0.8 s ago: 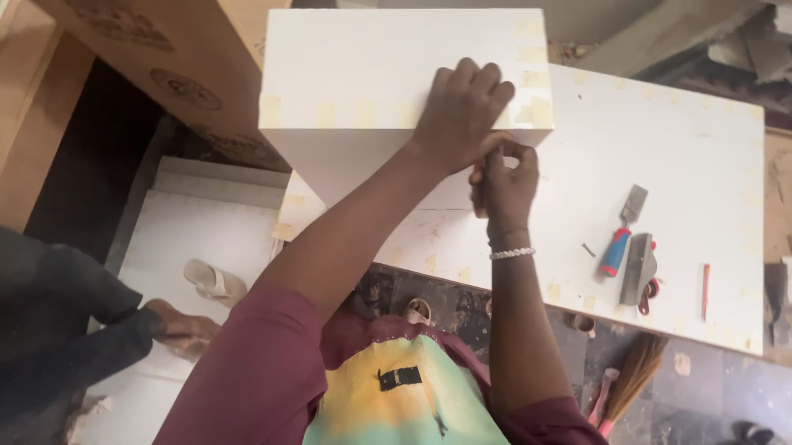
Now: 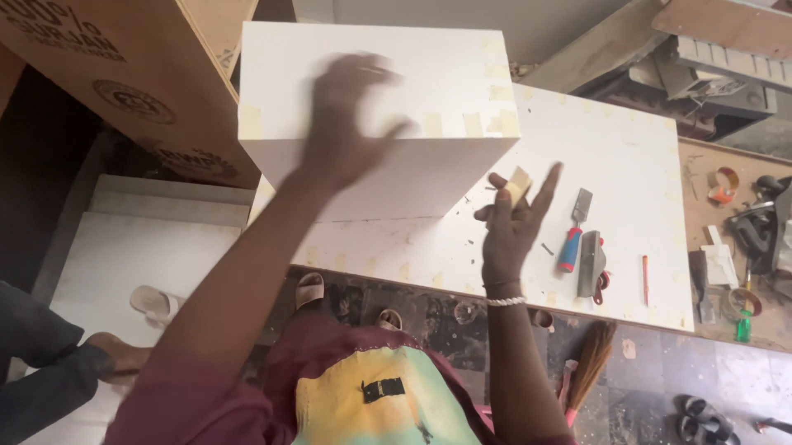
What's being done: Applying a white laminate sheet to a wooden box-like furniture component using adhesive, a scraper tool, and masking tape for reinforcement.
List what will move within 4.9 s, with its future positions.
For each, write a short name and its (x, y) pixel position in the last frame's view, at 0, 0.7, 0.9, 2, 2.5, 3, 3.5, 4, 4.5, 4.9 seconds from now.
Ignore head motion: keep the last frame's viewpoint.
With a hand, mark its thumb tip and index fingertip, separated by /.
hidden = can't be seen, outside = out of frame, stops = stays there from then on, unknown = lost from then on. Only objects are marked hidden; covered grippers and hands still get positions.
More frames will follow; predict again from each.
white laminated wooden box: (377, 117) (412, 149) (412, 152) (355, 182) stops
roll of masking tape: (515, 189) (530, 122) (505, 157) (313, 307) (314, 288) (336, 269) (342, 274) (350, 280) (355, 265) (371, 270)
left hand: (400, 128)/(382, 83) (353, 296)/(357, 260) (301, 219)/(306, 198) (292, 297)/(308, 257) (356, 213)/(336, 208) (357, 218)/(341, 178) (349, 225)/(359, 201) (355, 234)/(367, 190) (397, 208)/(381, 195) (389, 221)/(390, 193)
right hand: (503, 192)/(547, 170) (515, 101)/(566, 88) (471, 162)/(538, 134) (303, 343)/(373, 283) (337, 283)/(355, 261) (353, 254)/(356, 249) (359, 255)/(366, 248) (350, 287)/(422, 252) (376, 251)/(397, 241) (384, 234)/(385, 242)

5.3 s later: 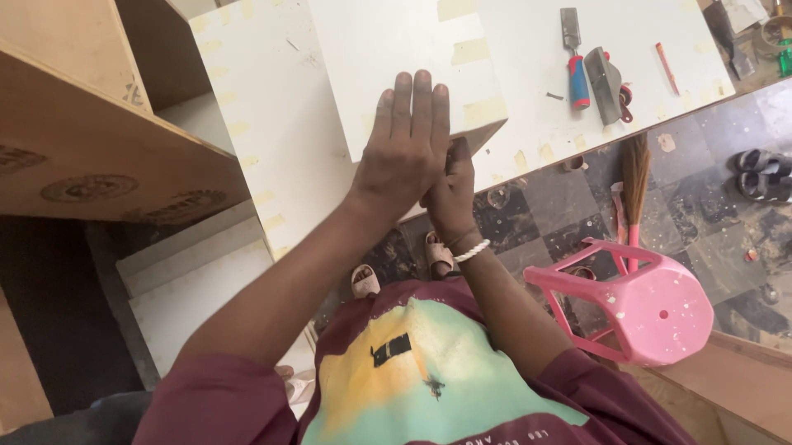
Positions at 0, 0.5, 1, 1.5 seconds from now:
roll of masking tape: (465, 189) (485, 185) (460, 173) (450, 167)
left hand: (435, 127)/(436, 83) (458, 126)/(442, 76) (484, 75)/(456, 71) (484, 93)/(460, 58)
right hand: (429, 155)/(436, 151) (483, 189)/(525, 135) (489, 145)/(490, 125) (465, 130)/(455, 139)

